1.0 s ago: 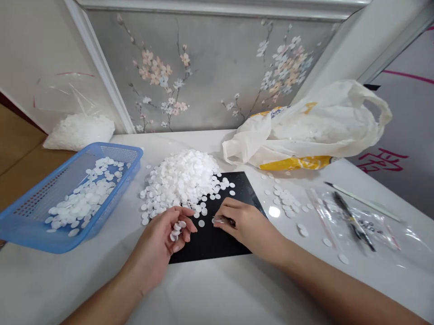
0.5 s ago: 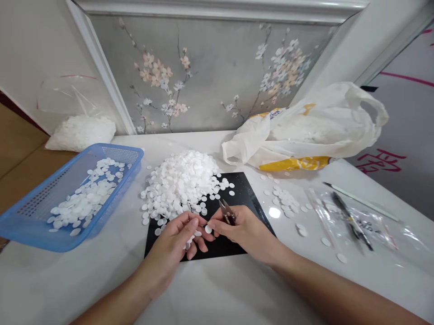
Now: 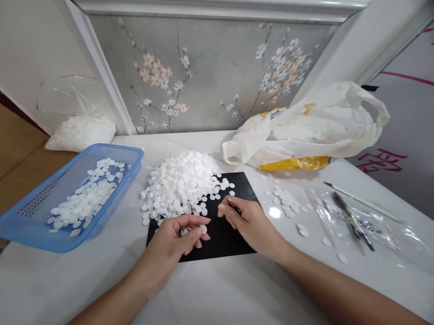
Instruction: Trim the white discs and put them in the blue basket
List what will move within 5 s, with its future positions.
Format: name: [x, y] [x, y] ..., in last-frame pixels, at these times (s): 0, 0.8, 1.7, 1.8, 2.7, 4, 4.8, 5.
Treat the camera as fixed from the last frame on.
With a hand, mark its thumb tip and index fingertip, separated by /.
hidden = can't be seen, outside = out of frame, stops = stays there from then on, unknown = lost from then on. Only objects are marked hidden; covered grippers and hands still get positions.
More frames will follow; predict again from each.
small metal thread snips: [234, 206] [213, 218] [208, 223] [208, 226] [218, 219] [217, 216] [216, 210] [209, 217]
handful of white discs: [186, 232] [162, 216] [167, 224] [165, 224] hidden hidden hidden hidden
single white disc: hidden hidden hidden hidden hidden [208, 223] [200, 223] [196, 229]
left hand: [204, 225]/[204, 222] [182, 212]/[171, 219] [182, 222]/[180, 234] [182, 220]/[179, 233] [191, 222]/[185, 236] [182, 225]/[183, 226] [199, 230]/[191, 229] [201, 229]/[189, 245]
right hand: [218, 206]/[221, 217] [201, 225]/[206, 226] [201, 232]/[202, 233] [201, 235]/[205, 236] [207, 225]/[213, 227] [211, 225]/[210, 224] [199, 222]/[208, 228] [195, 227]/[204, 237]

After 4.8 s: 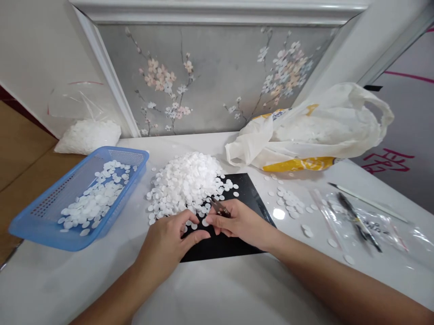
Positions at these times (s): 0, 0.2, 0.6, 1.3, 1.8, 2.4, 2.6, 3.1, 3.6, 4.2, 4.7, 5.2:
small metal thread snips: [221, 209] [215, 216] [217, 214] [292, 189] [219, 207] [226, 199] [226, 202] [218, 223] [222, 208] [216, 208] [221, 204] [217, 207]
handful of white discs: hidden hidden hidden hidden hidden hidden hidden [181, 235] [182, 233] [163, 217] hidden hidden
left hand: [204, 229]/[196, 229] [207, 229]/[195, 244] [197, 219]/[198, 240] [193, 228]/[197, 224] [194, 230]/[197, 227] [197, 223]/[195, 229] [199, 218]/[193, 229] [194, 212]/[197, 225] [192, 208]/[199, 224] [172, 202]/[176, 208] [187, 222]/[189, 224] [191, 222]/[185, 230]
right hand: [205, 221]/[214, 228] [201, 226]/[210, 236] [201, 224]/[208, 234] [275, 195]/[283, 204] [213, 214]/[214, 214] [212, 210]/[217, 213] [219, 215]/[218, 212] [214, 226]/[214, 229] [210, 221]/[213, 222] [208, 209]/[206, 210] [206, 212]/[211, 216] [207, 213]/[209, 216]

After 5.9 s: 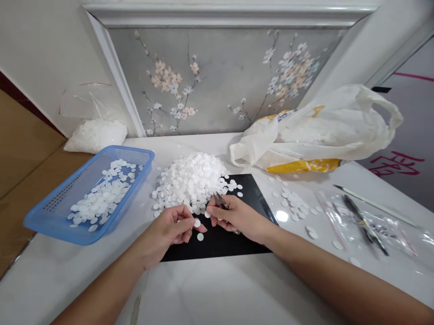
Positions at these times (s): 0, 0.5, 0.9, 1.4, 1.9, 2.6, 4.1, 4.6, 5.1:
small metal thread snips: [221, 203] [226, 200] [219, 208] [224, 201] [227, 201] [221, 203] [232, 209] [225, 217] [230, 214]
handful of white discs: hidden [184, 227] [182, 224] [176, 223] hidden hidden hidden hidden hidden
left hand: [198, 218]/[191, 226] [193, 215]/[194, 221] [190, 211]/[196, 211] [186, 211]/[190, 212] [191, 217]/[192, 221] [192, 218]/[197, 220] [196, 215]/[196, 222] [210, 222]/[209, 224] [203, 223]/[205, 226]
right hand: [205, 209]/[214, 214] [212, 203]/[215, 209] [209, 212]/[212, 216] [212, 210]/[214, 214] [216, 200]/[222, 203] [214, 204]/[211, 207] [222, 212]/[215, 213] [223, 220]/[215, 221] [224, 218]/[219, 220]

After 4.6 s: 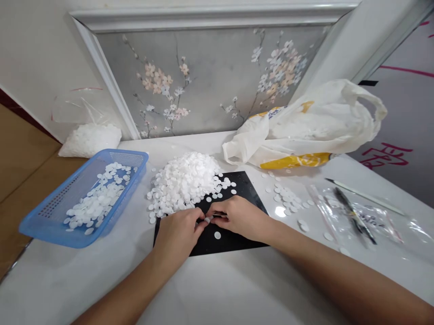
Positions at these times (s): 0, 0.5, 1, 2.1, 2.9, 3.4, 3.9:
small metal thread snips: [219, 215] [223, 212] [227, 202] hidden [222, 213] [228, 201] [223, 228]
handful of white discs: hidden hidden hidden [189, 226] [179, 219] [186, 224] [179, 224]
left hand: [204, 221]/[204, 223] [197, 222]/[199, 225] [205, 211]/[200, 222] [198, 214]/[194, 216] [190, 208]/[196, 206] [188, 204]/[200, 208] [191, 206]/[189, 222]
right hand: [217, 218]/[209, 219] [218, 216]/[213, 218] [206, 211]/[209, 211] [218, 216]/[209, 224] [215, 219]/[210, 217] [225, 213]/[226, 210] [222, 238]/[223, 237]

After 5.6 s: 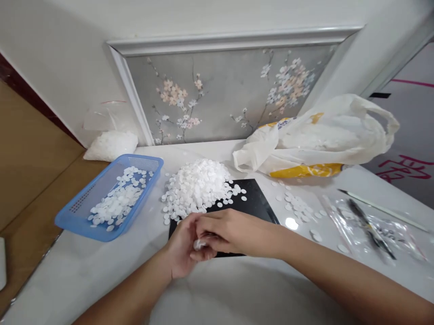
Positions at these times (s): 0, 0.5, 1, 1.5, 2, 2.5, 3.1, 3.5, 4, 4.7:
small metal thread snips: [231, 240] [229, 218] [227, 193] [241, 217] [240, 205] [222, 221] [221, 223] [223, 219] [220, 223] [220, 225]
handful of white discs: [199, 244] [190, 228] hidden hidden hidden hidden hidden hidden hidden hidden
left hand: [204, 215]/[206, 231] [192, 214]/[194, 217] [144, 192]/[135, 208] [228, 233]/[223, 226] [219, 219]/[219, 221] [218, 219]/[219, 222] [219, 220]/[222, 225] [216, 217]/[216, 223] [214, 218]/[213, 223] [217, 221]/[214, 226]
right hand: [207, 238]/[205, 239] [189, 220]/[190, 221] [207, 199]/[213, 205] [220, 222]/[226, 227] [235, 208]/[230, 208] [233, 228]/[218, 210] [232, 230]/[217, 214] [234, 224]/[219, 209] [231, 230]/[217, 211] [231, 230]/[216, 214]

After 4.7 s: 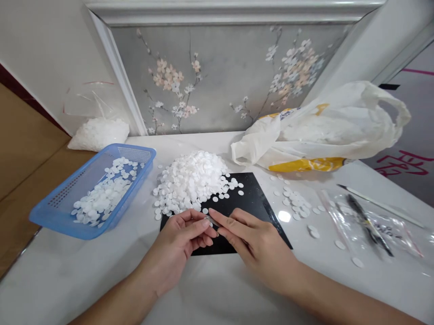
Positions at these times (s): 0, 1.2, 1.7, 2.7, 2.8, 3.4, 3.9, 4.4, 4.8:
small metal thread snips: [214, 223] [217, 225] [214, 228] [256, 173] [266, 174] [249, 193] [233, 210] [228, 208] [223, 204]
left hand: [211, 218]/[207, 224] [211, 223]/[208, 231] [210, 225]/[208, 230] [197, 209]/[198, 215] [187, 197]/[187, 211] [194, 217]/[198, 220] [205, 230]/[203, 228] [194, 203]/[188, 209] [187, 208]/[188, 206]
right hand: [226, 229]/[210, 210] [227, 230]/[209, 213] [226, 234]/[207, 215] [259, 184]/[251, 163] [259, 178]/[257, 169] [218, 220]/[208, 220] [218, 218]/[214, 212] [218, 208]/[212, 211] [209, 211]/[208, 213]

